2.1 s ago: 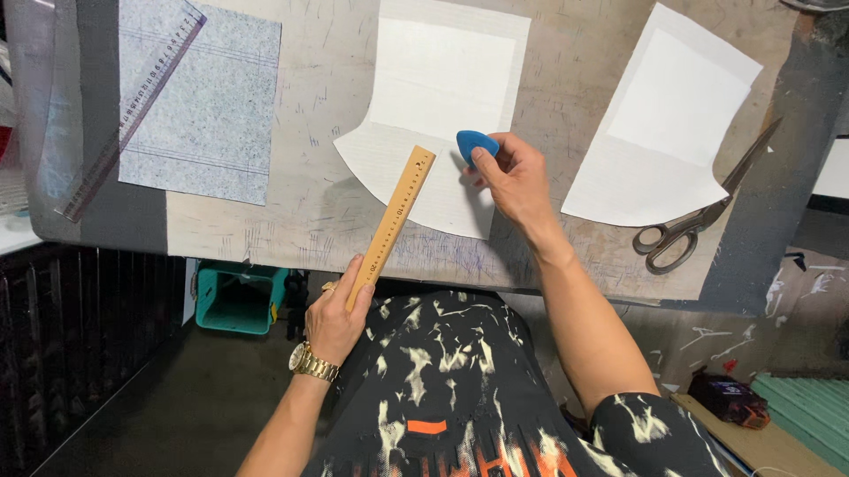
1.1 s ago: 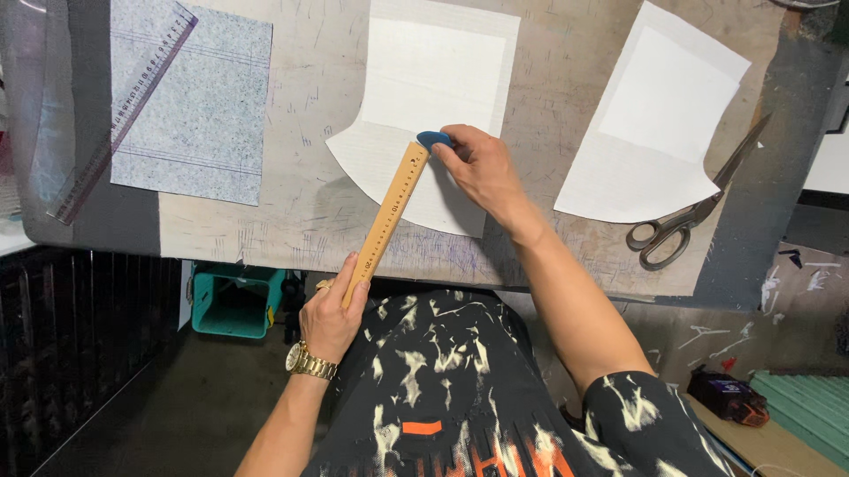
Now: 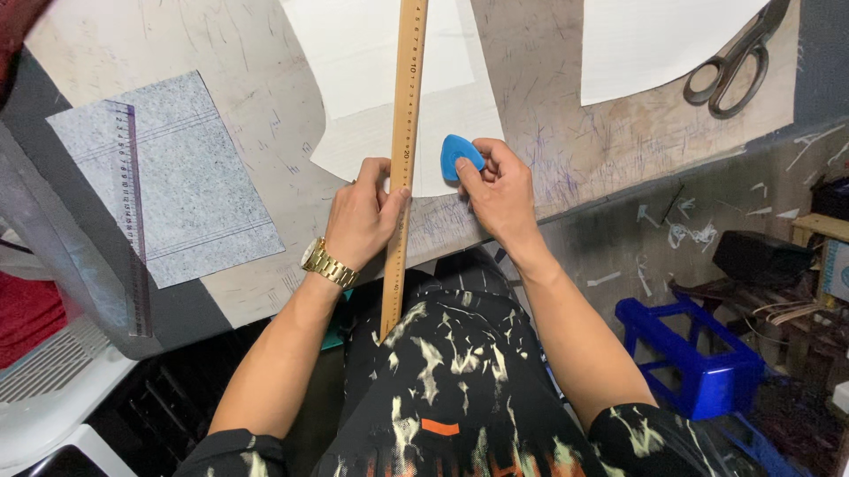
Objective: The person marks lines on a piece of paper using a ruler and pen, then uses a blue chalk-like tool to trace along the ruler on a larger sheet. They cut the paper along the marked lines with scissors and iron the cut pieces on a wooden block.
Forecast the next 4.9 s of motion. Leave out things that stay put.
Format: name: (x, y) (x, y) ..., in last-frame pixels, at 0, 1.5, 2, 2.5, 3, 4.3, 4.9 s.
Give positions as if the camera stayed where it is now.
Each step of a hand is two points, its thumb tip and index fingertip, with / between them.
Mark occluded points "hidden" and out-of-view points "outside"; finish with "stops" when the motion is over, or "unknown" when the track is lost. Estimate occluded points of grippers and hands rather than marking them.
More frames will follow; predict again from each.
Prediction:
wooden ruler: (403, 148) (268, 172) (237, 236) (355, 280) (364, 271) (328, 318) (159, 227)
blue tailor's chalk: (459, 156) (496, 160) (428, 219) (463, 148) (328, 176) (381, 123) (423, 194)
white curved pattern piece, larger: (387, 82) (387, 82) (372, 114) (385, 160) (381, 163) (381, 151) (398, 102)
left hand: (402, 192)/(394, 172) (248, 207)/(254, 181) (251, 262)/(256, 243) (377, 305)/(353, 290) (389, 299)/(357, 285) (341, 324)/(308, 321) (146, 234)/(152, 219)
right hand: (462, 162)/(466, 148) (494, 167)/(498, 158) (435, 231)/(434, 223) (467, 153)/(467, 152) (332, 185)/(329, 179) (390, 131)/(375, 113) (418, 205)/(406, 184)

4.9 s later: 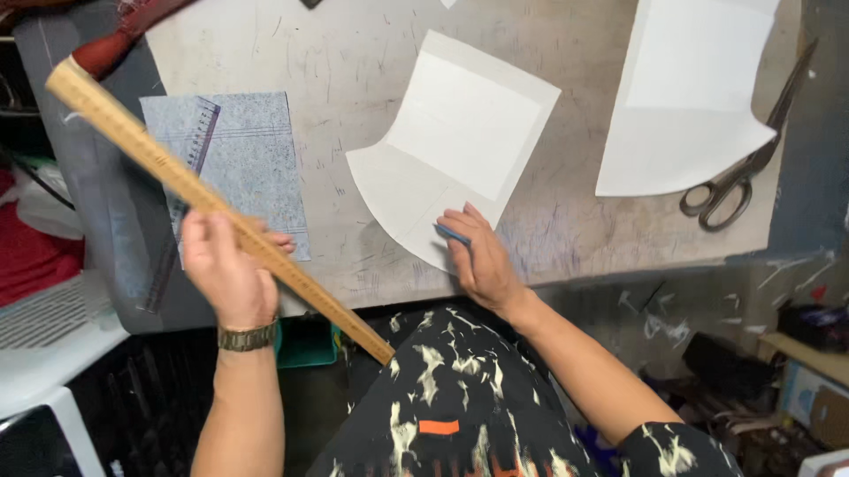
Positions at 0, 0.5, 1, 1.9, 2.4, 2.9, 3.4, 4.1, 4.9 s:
wooden ruler: (219, 211) (420, 203) (419, 210) (417, 211) (416, 210) (416, 211) (414, 212) (407, 215) (264, 161)
blue tailor's chalk: (452, 235) (471, 255) (486, 259) (466, 253) (460, 242) (460, 238) (457, 205) (387, 281) (397, 127)
white curved pattern piece, larger: (448, 154) (453, 151) (451, 154) (451, 154) (451, 154) (451, 154) (451, 154) (451, 154) (377, 126)
left hand: (209, 214)/(214, 202) (397, 226)/(399, 212) (391, 238)/(392, 225) (391, 234)/(392, 222) (391, 232)/(392, 222) (391, 234)/(391, 223) (391, 234)/(391, 222) (387, 235)/(388, 222) (239, 212)/(246, 185)
right hand: (446, 243)/(440, 223) (465, 260)/(468, 244) (489, 263)/(484, 262) (469, 256)/(474, 253) (460, 249)/(465, 249) (464, 246)/(474, 242) (457, 209)/(470, 204) (386, 289)/(395, 279) (401, 139)/(396, 137)

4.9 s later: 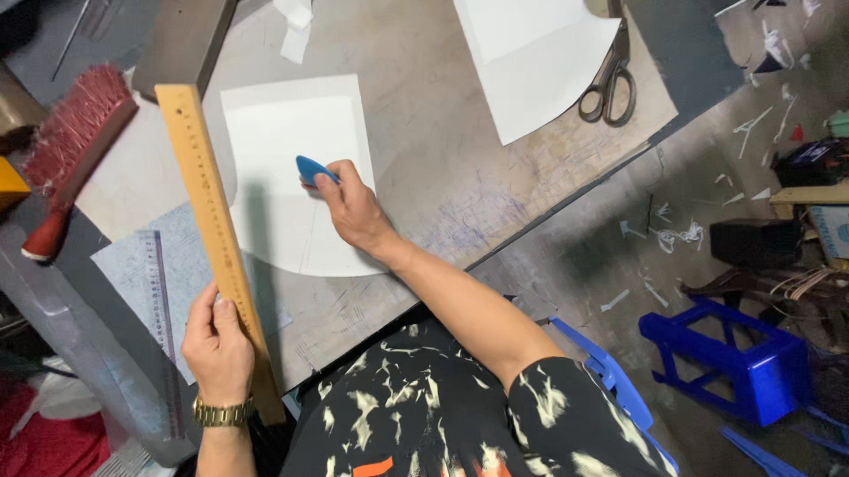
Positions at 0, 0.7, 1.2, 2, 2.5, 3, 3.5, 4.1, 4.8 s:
wooden ruler: (223, 252) (332, 214) (447, 178) (451, 177) (455, 180) (455, 179) (460, 223) (464, 220) (450, 222)
blue tailor's chalk: (314, 171) (436, 165) (497, 125) (469, 118) (460, 110) (480, 198) (472, 98) (457, 99) (477, 99)
white curved pattern piece, smaller: (533, 53) (458, 87) (452, 98) stops
left hand: (220, 303)/(217, 279) (367, 242)/(353, 238) (454, 198)/(440, 186) (458, 203)/(448, 194) (465, 202)/(453, 194) (467, 203)/(453, 194) (480, 266)/(456, 251) (482, 263)/(458, 250) (475, 271)/(453, 260)
right hand: (321, 178)/(320, 180) (445, 169)/(441, 170) (497, 128)/(498, 137) (474, 120)/(477, 105) (461, 115)/(463, 99) (480, 211)/(474, 199) (476, 106)/(473, 101) (463, 101)/(456, 97) (483, 101)/(473, 97)

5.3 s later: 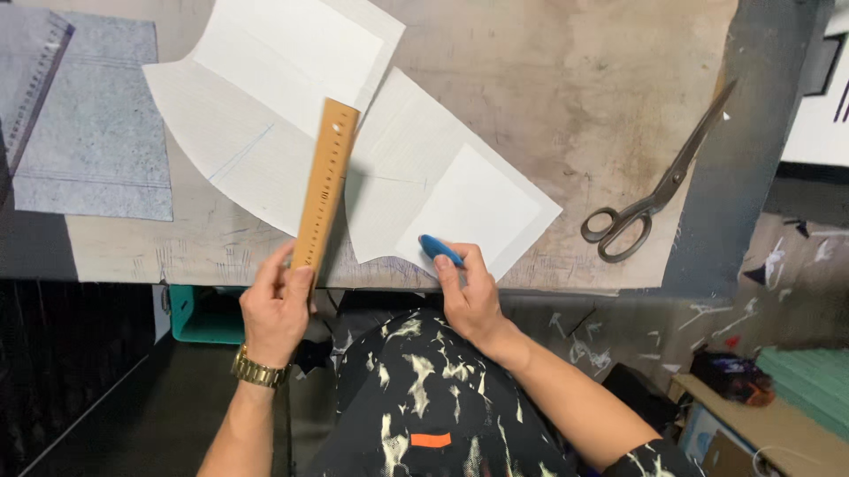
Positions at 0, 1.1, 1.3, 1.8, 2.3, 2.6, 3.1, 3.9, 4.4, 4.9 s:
wooden ruler: (318, 209) (346, 254) (346, 255) (320, 259) (243, 233) (369, 156) (427, 190) stops
blue tailor's chalk: (439, 250) (365, 159) (361, 162) (442, 177) (525, 138) (506, 144) (495, 220) (480, 215) (479, 205) (474, 176)
white curved pattern piece, smaller: (444, 192) (426, 213) (426, 213) (429, 203) (481, 165) (489, 152) stops
left hand: (307, 270)/(294, 249) (339, 300)/(322, 275) (339, 300)/(322, 275) (327, 300)/(308, 283) (279, 266)/(273, 259) (370, 217)/(360, 218) (417, 215)/(421, 194) stops
right hand: (432, 256)/(433, 250) (368, 160)/(365, 150) (366, 164)/(363, 154) (445, 189)/(442, 174) (524, 151)/(528, 122) (508, 151)/(505, 137) (497, 222)/(496, 222) (481, 219)/(487, 214) (480, 210)/(492, 204) (474, 179)/(485, 172)

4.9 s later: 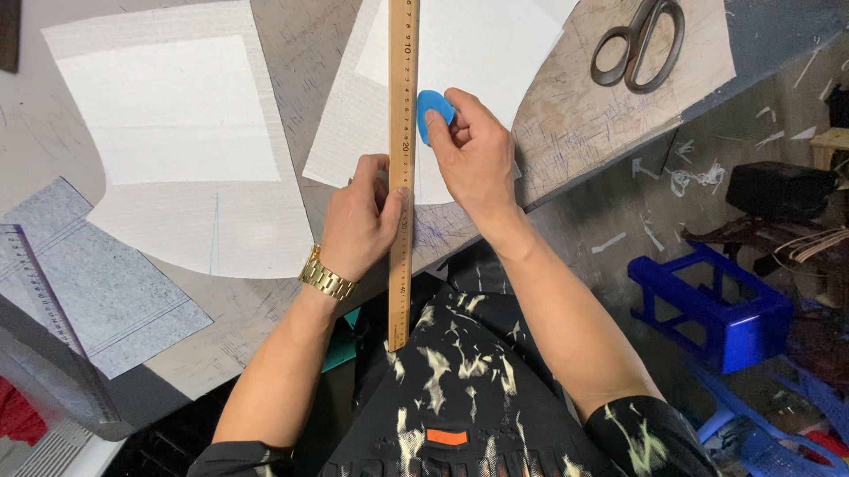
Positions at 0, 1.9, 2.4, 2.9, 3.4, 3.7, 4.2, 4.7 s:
wooden ruler: (402, 159) (247, 392) stops
white curved pattern piece, smaller: (432, 80) (358, 60) (396, 83) stops
large dark metal scissors: (642, 29) (642, 29) outside outside (549, 268) (522, 245) (506, 234) (507, 234)
right hand: (434, 118)/(442, 101) (373, 102)/(378, 60) (631, 51)/(653, 26) (646, 76)/(663, 30) (579, 318)/(579, 314) (545, 302)/(530, 280) (532, 298)/(519, 279) (538, 301)/(524, 278)

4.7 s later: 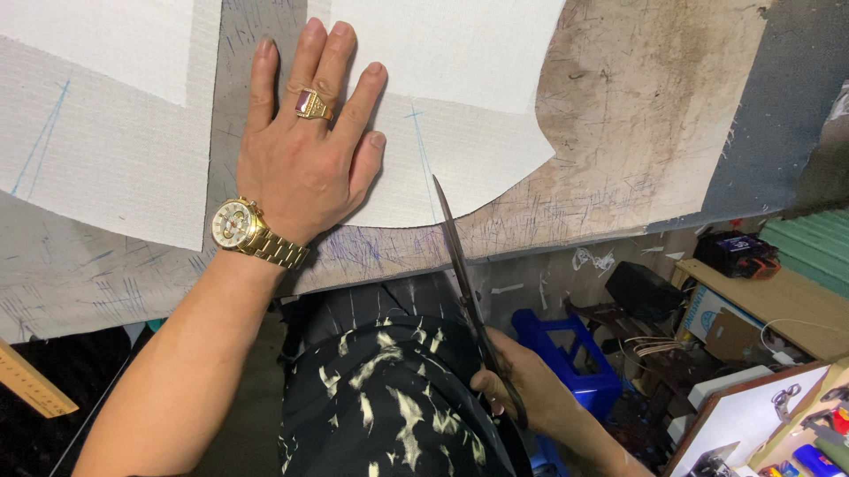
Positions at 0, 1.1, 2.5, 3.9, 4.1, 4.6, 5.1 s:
large dark metal scissors: (467, 294) (463, 293) (467, 290) (460, 268) (460, 268) (457, 254) (456, 250)
right hand: (471, 377)/(457, 336) (467, 378)/(454, 342) (474, 382)/(458, 347) (454, 359)/(446, 330) (455, 360)/(449, 330) (447, 344)/(441, 307) (446, 340)/(439, 292)

